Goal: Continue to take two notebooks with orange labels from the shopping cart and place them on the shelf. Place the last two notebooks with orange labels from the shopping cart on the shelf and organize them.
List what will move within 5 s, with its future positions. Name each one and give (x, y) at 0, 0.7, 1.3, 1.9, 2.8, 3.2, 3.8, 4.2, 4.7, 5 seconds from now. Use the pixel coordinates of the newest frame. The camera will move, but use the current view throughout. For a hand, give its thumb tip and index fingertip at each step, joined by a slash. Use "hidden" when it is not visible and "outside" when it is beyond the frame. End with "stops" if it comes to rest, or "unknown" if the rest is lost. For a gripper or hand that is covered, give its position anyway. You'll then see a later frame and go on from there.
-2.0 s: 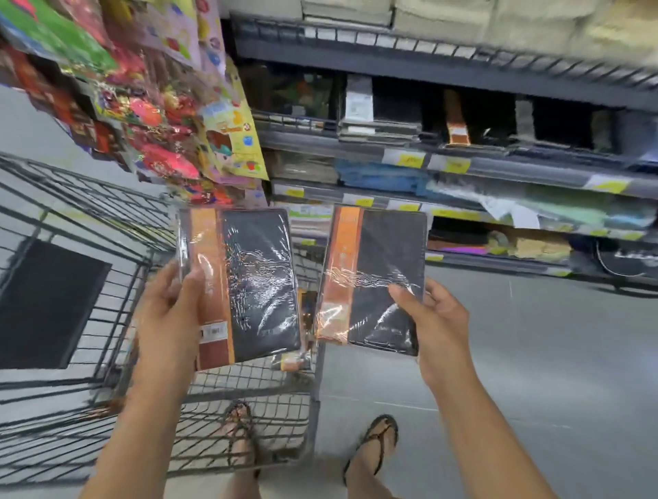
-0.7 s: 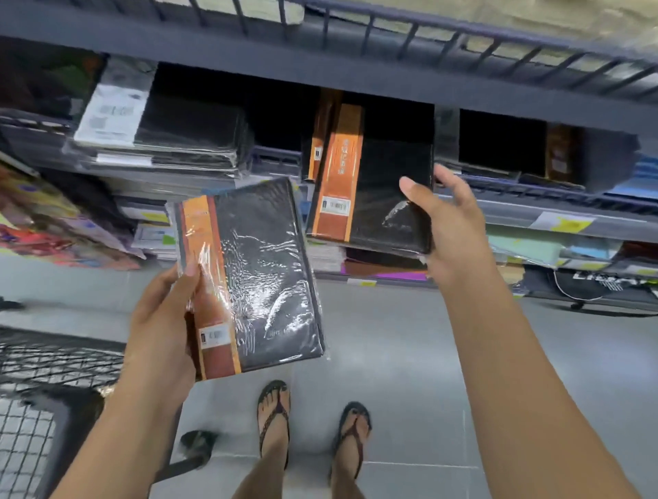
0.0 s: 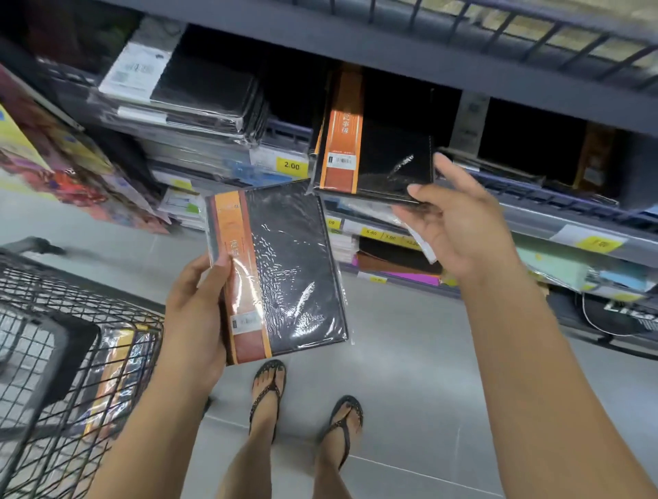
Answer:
black notebook with orange-brown side band: (376, 139) (373, 123) (385, 99) (385, 99) hidden hidden hidden hidden hidden hidden
black notebook with orange-brown side band: (280, 271) (287, 283) (291, 268) (353, 208) (370, 127) (374, 118) stops
left hand: (225, 257)/(229, 258) (231, 268)/(232, 264) (235, 252)/(239, 247) (303, 194)/(312, 191) (330, 166)/(318, 140) (337, 144)/(318, 117) (326, 200)/(289, 164) (243, 339)/(225, 272) outside outside
right hand: (409, 192)/(429, 157) (373, 172)/(425, 149) (378, 167)/(429, 144) (404, 259)/(415, 226) (401, 168)/(427, 146) (382, 160)/(432, 131) (380, 221)/(433, 201) (277, 365)/(321, 315) outside outside

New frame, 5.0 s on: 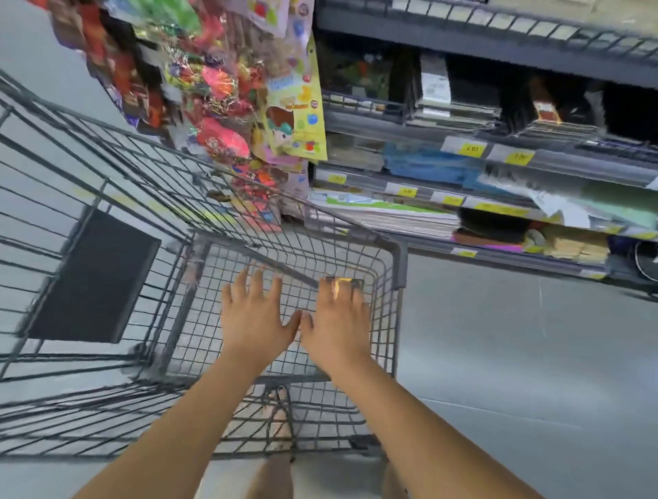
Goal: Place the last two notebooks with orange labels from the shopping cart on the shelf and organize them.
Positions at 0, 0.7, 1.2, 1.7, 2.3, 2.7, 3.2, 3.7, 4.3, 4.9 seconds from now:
slim black notebook with yellow-orange label: (342, 290) (341, 304) (313, 300) (301, 292) (357, 291) (594, 324) outside outside outside outside
slim black notebook with yellow-orange label: hidden hidden hidden (277, 284) (282, 280) (478, 289) (621, 304) (646, 232) (619, 206) (647, 201)
left hand: (301, 308)/(276, 273) (314, 315)/(302, 287) (294, 309)/(281, 289) (278, 283)/(272, 270) (264, 262)/(254, 238) (453, 262)/(468, 238) (610, 273)/(599, 243) (629, 208)/(638, 204) (607, 189)/(605, 189) (632, 185)/(639, 184)
right hand: (305, 310)/(323, 279) (323, 312)/(366, 305) (302, 309)/(328, 299) (290, 291)/(307, 283) (342, 283)/(361, 274) (563, 308)/(568, 293) outside outside outside outside

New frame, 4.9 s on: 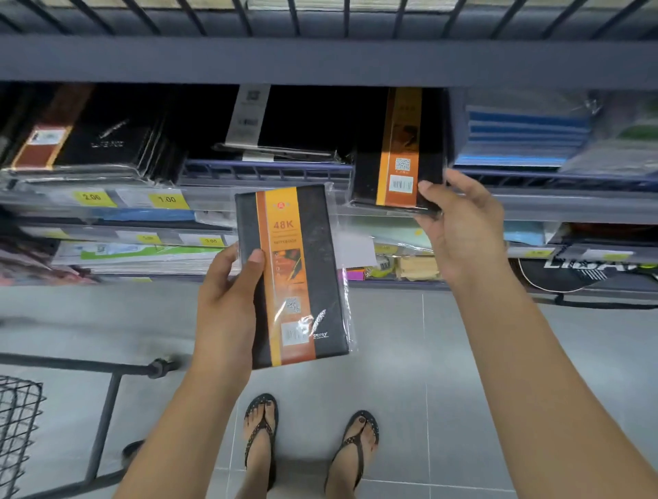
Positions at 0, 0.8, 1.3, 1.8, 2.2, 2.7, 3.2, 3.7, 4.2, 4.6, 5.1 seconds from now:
slim black notebook with yellow-orange label: (400, 152) (414, 100) (414, 100) (414, 100) hidden hidden hidden hidden hidden hidden hidden
slim black notebook with yellow-orange label: (293, 275) (402, 196) (403, 153) (402, 155) (398, 167) (398, 157) (404, 125) (403, 116) (398, 119) stops
left hand: (256, 252)/(266, 249) (373, 192)/(336, 164) (389, 205)/(356, 159) (379, 218)/(375, 171) (374, 211)/(367, 175) (382, 196)/(374, 177) (385, 164)/(380, 141) (381, 156)/(377, 132) (295, 194)/(272, 163) (95, 192)/(33, 161) (94, 181)/(44, 142)
right hand: (419, 187)/(439, 172) (425, 226)/(423, 218) (413, 192)/(442, 176) (414, 212)/(435, 179) (415, 209)/(442, 188) (418, 200)/(435, 173) (424, 172)/(438, 147) (407, 179)/(431, 145) (311, 195)/(334, 144) (134, 212)/(107, 142) (156, 178)/(119, 132)

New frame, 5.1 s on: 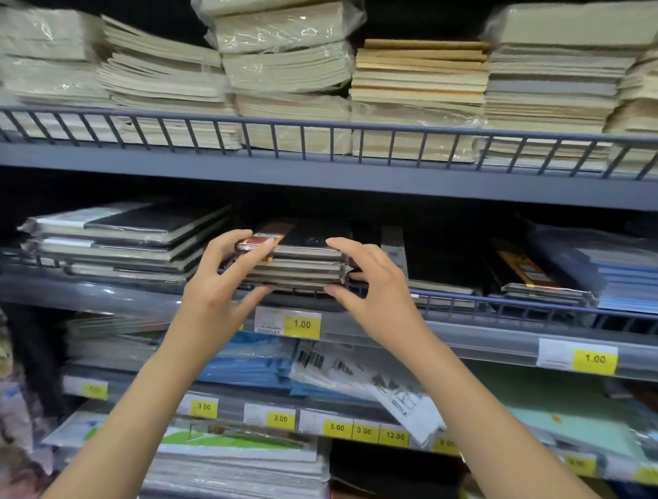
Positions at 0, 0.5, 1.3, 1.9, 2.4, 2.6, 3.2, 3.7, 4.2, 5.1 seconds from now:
stack of black notebooks with white labels: (129, 239) (129, 239) (129, 239) (129, 239) (129, 239) (129, 239) (129, 239) (151, 235) (163, 231) (159, 230)
left hand: (264, 286)/(266, 238) (269, 272)/(275, 237) (284, 265)/(275, 241) (276, 258)/(268, 243) (276, 259)/(265, 233) (233, 262)/(227, 233) (105, 265)/(78, 217) (127, 253)/(112, 213) (142, 246)/(128, 211) (142, 239)/(120, 220)
right hand: (327, 286)/(326, 240) (322, 272)/(321, 232) (320, 258)/(331, 234) (321, 260)/(327, 237) (317, 260)/(339, 225) (249, 259)/(269, 215) (166, 273)/(151, 224) (183, 259)/(173, 213) (191, 249)/(179, 209) (180, 239)/(185, 216)

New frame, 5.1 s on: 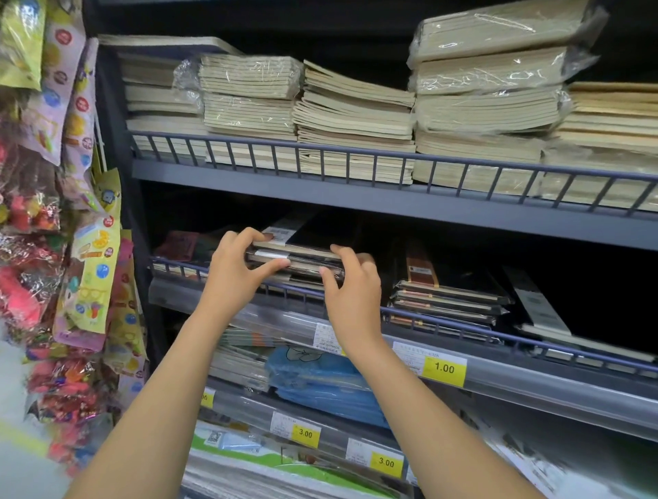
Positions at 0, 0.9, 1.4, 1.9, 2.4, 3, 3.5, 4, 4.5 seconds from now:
left hand: (288, 261)/(271, 241) (286, 263)/(268, 245) (289, 262)/(270, 243) (287, 261)/(268, 243) (409, 297)/(391, 259) (420, 294)/(394, 264) (427, 295)/(389, 262) outside/(654, 314) outside
right hand: (325, 265)/(330, 242) (326, 267)/(328, 251) (329, 265)/(331, 249) (330, 266)/(330, 248) (435, 304)/(442, 279) (472, 311)/(495, 282) (485, 307)/(506, 279) outside outside

